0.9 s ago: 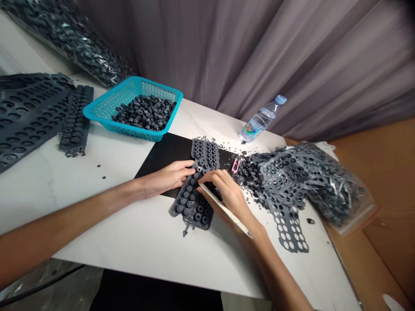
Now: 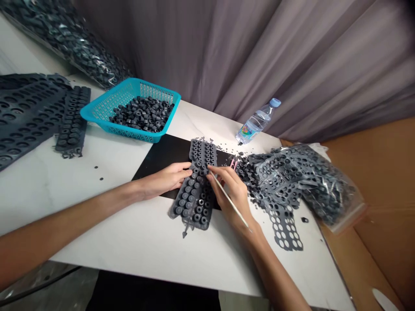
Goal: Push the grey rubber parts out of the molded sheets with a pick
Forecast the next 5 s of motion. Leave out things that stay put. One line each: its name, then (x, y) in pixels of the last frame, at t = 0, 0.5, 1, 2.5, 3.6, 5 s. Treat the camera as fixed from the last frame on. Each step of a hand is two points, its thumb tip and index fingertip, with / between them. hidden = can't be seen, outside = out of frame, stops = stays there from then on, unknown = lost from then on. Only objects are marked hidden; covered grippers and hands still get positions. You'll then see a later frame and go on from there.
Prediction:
long white pick: (230, 200) (222, 209) (216, 208) (224, 206) (251, 191) (218, 205)
left hand: (197, 170)/(205, 168) (197, 170)/(204, 168) (199, 169)/(206, 168) (202, 180)/(206, 165) (202, 171)/(206, 165) (204, 173)/(207, 162)
right hand: (211, 177)/(208, 167) (199, 188)/(196, 183) (199, 179)/(197, 169) (202, 186)/(201, 181) (234, 169)/(236, 159) (200, 180)/(198, 171)

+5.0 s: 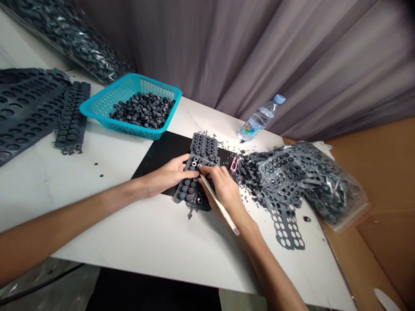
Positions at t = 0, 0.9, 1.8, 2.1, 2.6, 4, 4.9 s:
long white pick: (219, 204) (242, 194) (226, 205) (226, 205) (231, 192) (231, 206) (237, 207)
left hand: (205, 171)/(208, 160) (204, 171)/(207, 168) (201, 167)/(204, 170) (201, 168)/(204, 173) (204, 171)/(206, 178) (204, 169)/(210, 161) (206, 171)/(214, 169)
right hand: (201, 178)/(200, 169) (227, 167)/(232, 158) (206, 180)/(204, 174) (205, 180)/(203, 174) (226, 166)/(225, 157) (206, 183)/(205, 175) (212, 183)/(211, 177)

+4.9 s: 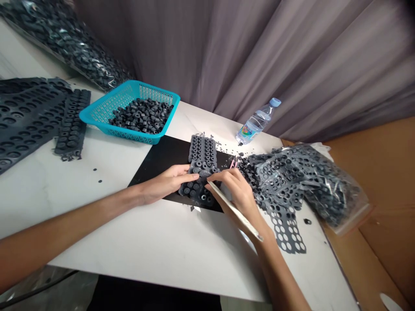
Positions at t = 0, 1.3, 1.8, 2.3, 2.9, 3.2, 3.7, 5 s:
long white pick: (235, 211) (236, 209) (233, 210) (228, 212) (227, 213) (231, 210) (240, 204) (226, 205)
left hand: (203, 175)/(212, 173) (203, 175)/(211, 174) (203, 175)/(211, 174) (203, 176)/(212, 173) (203, 175)/(211, 178) (202, 174)/(205, 183) stops
right hand: (210, 186)/(208, 181) (211, 185)/(209, 179) (207, 187)/(206, 182) (207, 185)/(205, 174) (208, 182)/(206, 172) (218, 175)/(216, 167) (219, 180)/(217, 175) (216, 174)/(214, 166)

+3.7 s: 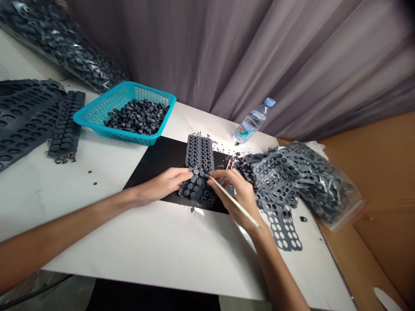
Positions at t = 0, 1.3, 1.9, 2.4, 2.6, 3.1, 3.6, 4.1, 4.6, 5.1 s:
long white pick: (236, 203) (222, 205) (250, 188) (224, 208) (222, 208) (220, 208) (216, 208) (247, 193) (226, 209) (221, 215)
right hand: (214, 181)/(213, 175) (212, 174)/(210, 167) (238, 170)/(241, 158) (201, 187)/(198, 182) (200, 188)/(197, 182) (199, 185)/(197, 174) (206, 176)/(205, 167) (230, 171)/(231, 160) (200, 189)/(198, 184) (199, 186)/(194, 177)

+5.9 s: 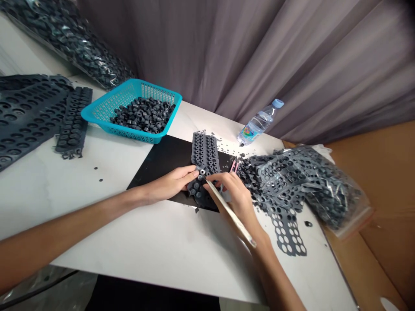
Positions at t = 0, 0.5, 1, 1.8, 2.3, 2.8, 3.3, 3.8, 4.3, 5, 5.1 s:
long white pick: (231, 213) (232, 213) (230, 215) (222, 212) (254, 201) (239, 213) (235, 215) (245, 202) (243, 213) (236, 218) (234, 217)
left hand: (203, 172)/(205, 180) (203, 171)/(203, 180) (203, 173)/(203, 181) (204, 184)/(209, 184) (203, 181)/(212, 182) (203, 177)/(213, 176) (204, 178)/(214, 179) (204, 181)/(212, 183) (203, 177)/(212, 178) (204, 178)/(212, 182) (204, 178)/(211, 182)
right hand: (209, 186)/(207, 181) (206, 190)/(203, 185) (205, 189)/(204, 185) (215, 178)/(214, 165) (231, 177)/(233, 168) (214, 190)/(211, 186) (212, 187)/(209, 178) (232, 173)/(234, 165) (215, 191)/(212, 187) (212, 188)/(208, 178) (211, 187)/(207, 178)

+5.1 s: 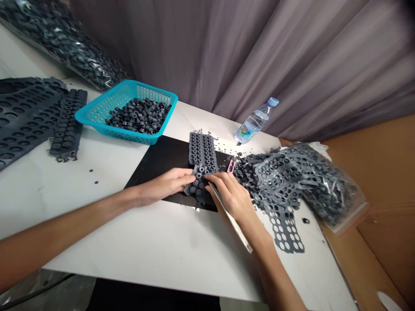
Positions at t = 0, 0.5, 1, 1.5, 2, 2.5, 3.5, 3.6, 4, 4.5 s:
long white pick: (230, 216) (245, 202) (236, 212) (231, 215) (245, 196) (255, 197) (232, 216) (230, 214) (226, 219) (253, 202)
left hand: (200, 178)/(208, 181) (200, 179)/(208, 181) (200, 176)/(207, 179) (200, 176)/(205, 183) (203, 184)/(201, 193) (200, 176)/(211, 175) (199, 170)/(206, 170) (199, 171)/(207, 170) (200, 171)/(207, 171) (201, 175)/(209, 176)
right hand: (207, 186)/(204, 178) (222, 182)/(218, 174) (212, 187)/(208, 183) (208, 184)/(207, 175) (232, 171)/(231, 166) (238, 173)/(240, 168) (203, 190)/(204, 186) (204, 188)/(205, 184) (205, 185)/(203, 177) (237, 173)/(235, 167)

